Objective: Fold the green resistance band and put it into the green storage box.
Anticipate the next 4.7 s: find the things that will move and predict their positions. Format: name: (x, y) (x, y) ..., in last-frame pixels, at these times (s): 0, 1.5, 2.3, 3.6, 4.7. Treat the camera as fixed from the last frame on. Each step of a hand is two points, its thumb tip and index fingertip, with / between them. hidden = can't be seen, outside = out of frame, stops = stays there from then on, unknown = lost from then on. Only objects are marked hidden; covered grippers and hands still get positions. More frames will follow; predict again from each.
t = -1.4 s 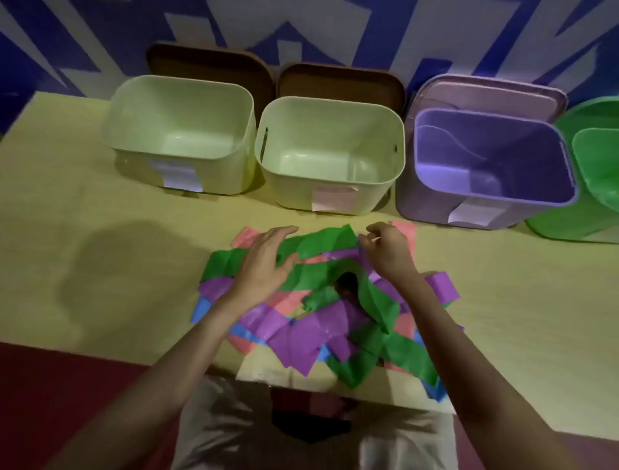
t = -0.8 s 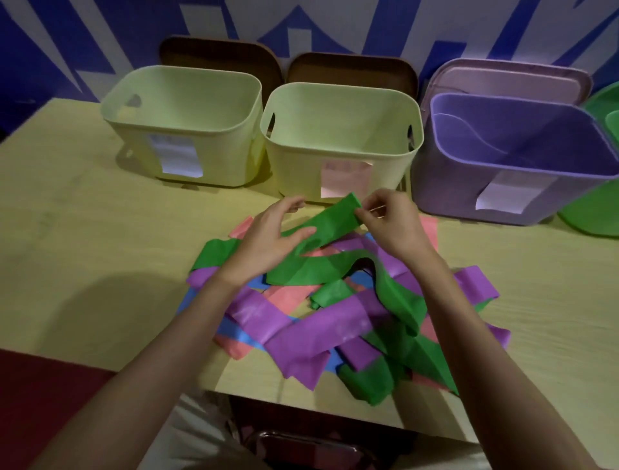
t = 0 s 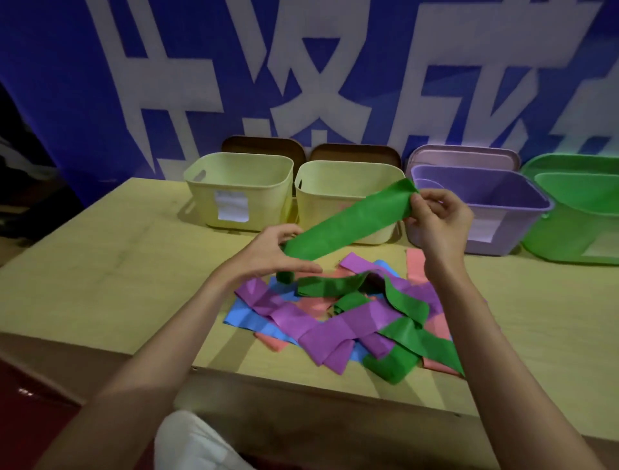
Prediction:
green resistance band: (346, 226) (565, 310) (566, 321) (583, 340) (587, 340)
left hand: (317, 270)/(314, 245) (474, 300)/(495, 303) (577, 387)/(593, 386) (561, 400)/(559, 392) (558, 408)/(547, 382)
right hand: (414, 196)/(417, 196) outside/(618, 296) (556, 269)/(565, 258) (577, 409)/(580, 409) (567, 428)/(584, 391)

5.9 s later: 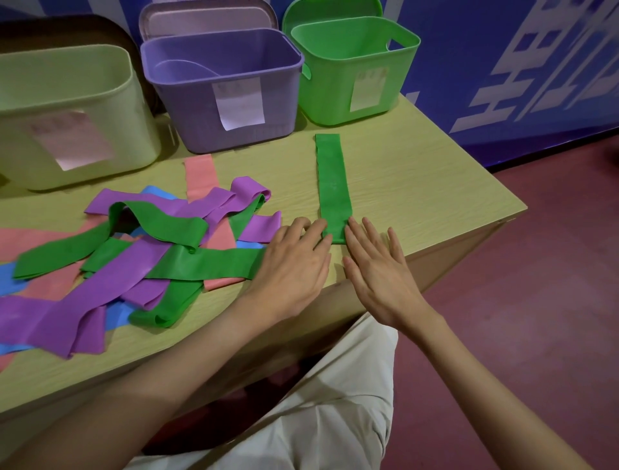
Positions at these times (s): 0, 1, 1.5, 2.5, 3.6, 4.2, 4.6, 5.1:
green resistance band: (334, 189) (332, 181) (318, 218) (235, 231) (224, 222) (223, 222) (223, 222) (228, 226)
left hand: (327, 253)/(322, 239) (337, 222)/(333, 215) (293, 237)/(299, 225) (214, 216)/(221, 206) (205, 218)/(207, 203) (196, 212)/(205, 207) (204, 214)/(203, 197) (202, 213)/(215, 213)
right hand: (347, 257)/(347, 222) (355, 241)/(343, 213) (323, 238)/(321, 225) (234, 208)/(242, 201) (217, 204)/(217, 197) (217, 208)/(216, 202) (213, 207)/(220, 196) (224, 211)/(230, 204)

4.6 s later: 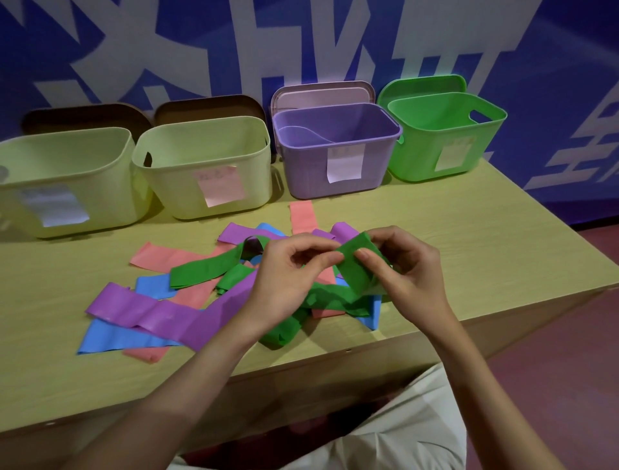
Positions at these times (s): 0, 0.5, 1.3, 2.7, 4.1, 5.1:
left hand: (340, 255)/(344, 243) (339, 254)/(350, 255) (335, 254)/(343, 268) (335, 254)/(344, 271) (340, 258)/(330, 275) (338, 258)/(332, 274)

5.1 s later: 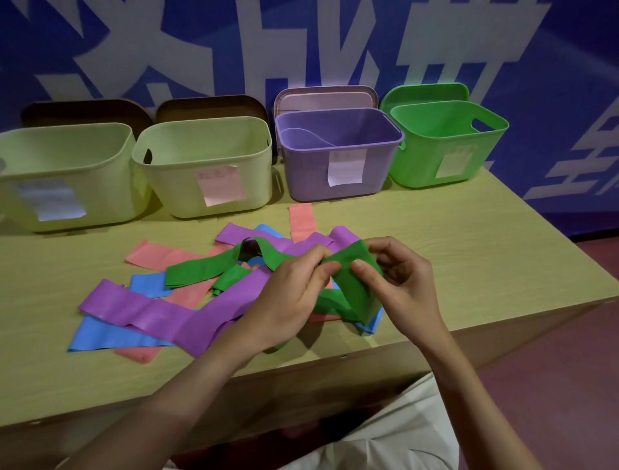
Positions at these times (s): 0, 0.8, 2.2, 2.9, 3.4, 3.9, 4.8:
left hand: (337, 262)/(330, 279) (344, 266)/(343, 278) (332, 272)/(335, 288) (336, 274)/(336, 284) (328, 261)/(330, 285) (336, 266)/(332, 287) (331, 276)/(344, 307)
right hand: (352, 263)/(352, 248) (353, 267)/(361, 259) (360, 272)/(355, 240) (348, 270)/(351, 253) (354, 266)/(347, 236) (351, 269)/(350, 252) (354, 275)/(352, 247)

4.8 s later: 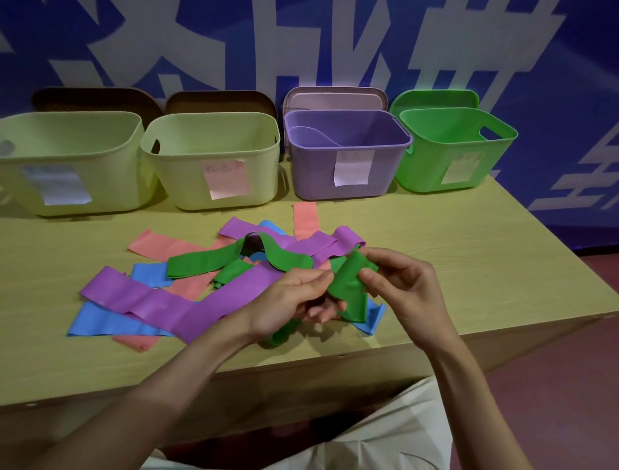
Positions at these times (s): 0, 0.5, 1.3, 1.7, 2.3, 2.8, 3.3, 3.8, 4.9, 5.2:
green resistance band: (349, 279) (345, 270) (346, 270) (352, 259) (336, 232) (356, 179) (426, 115) (467, 126) (460, 168) (458, 161)
left hand: (334, 274)/(345, 306) (347, 286)/(332, 272) (338, 273)/(345, 268) (342, 241)/(341, 256) (330, 233)/(341, 232) (352, 179)/(360, 174) (426, 120)/(429, 116) (464, 125)/(465, 116) (463, 163)/(456, 165) (459, 144)/(456, 145)
right hand: (357, 275)/(356, 246) (347, 270)/(349, 257) (359, 270)/(354, 249) (366, 263)/(363, 242) (348, 224)/(344, 214) (365, 172)/(361, 161) (456, 179)/(456, 169) (451, 206)/(486, 189) (448, 213)/(482, 189) (449, 213)/(483, 187)

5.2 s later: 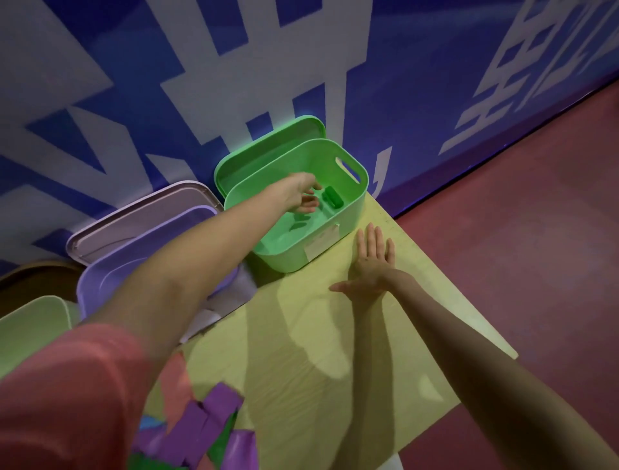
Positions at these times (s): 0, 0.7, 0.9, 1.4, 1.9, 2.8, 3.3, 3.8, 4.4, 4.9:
green resistance band: outside outside outside outside outside (239, 450) (275, 398) (283, 410) (269, 441) (269, 448)
left hand: (317, 190)/(314, 194) (176, 420)/(178, 420) (143, 455)/(138, 462) outside outside outside (232, 318)/(247, 317) (283, 365)/(292, 357) outside outside
right hand: (330, 289)/(362, 228) (249, 405)/(241, 386) outside/(195, 460) outside outside (326, 401)/(322, 399) (327, 441)/(326, 437) (307, 453)/(309, 460) outside outside

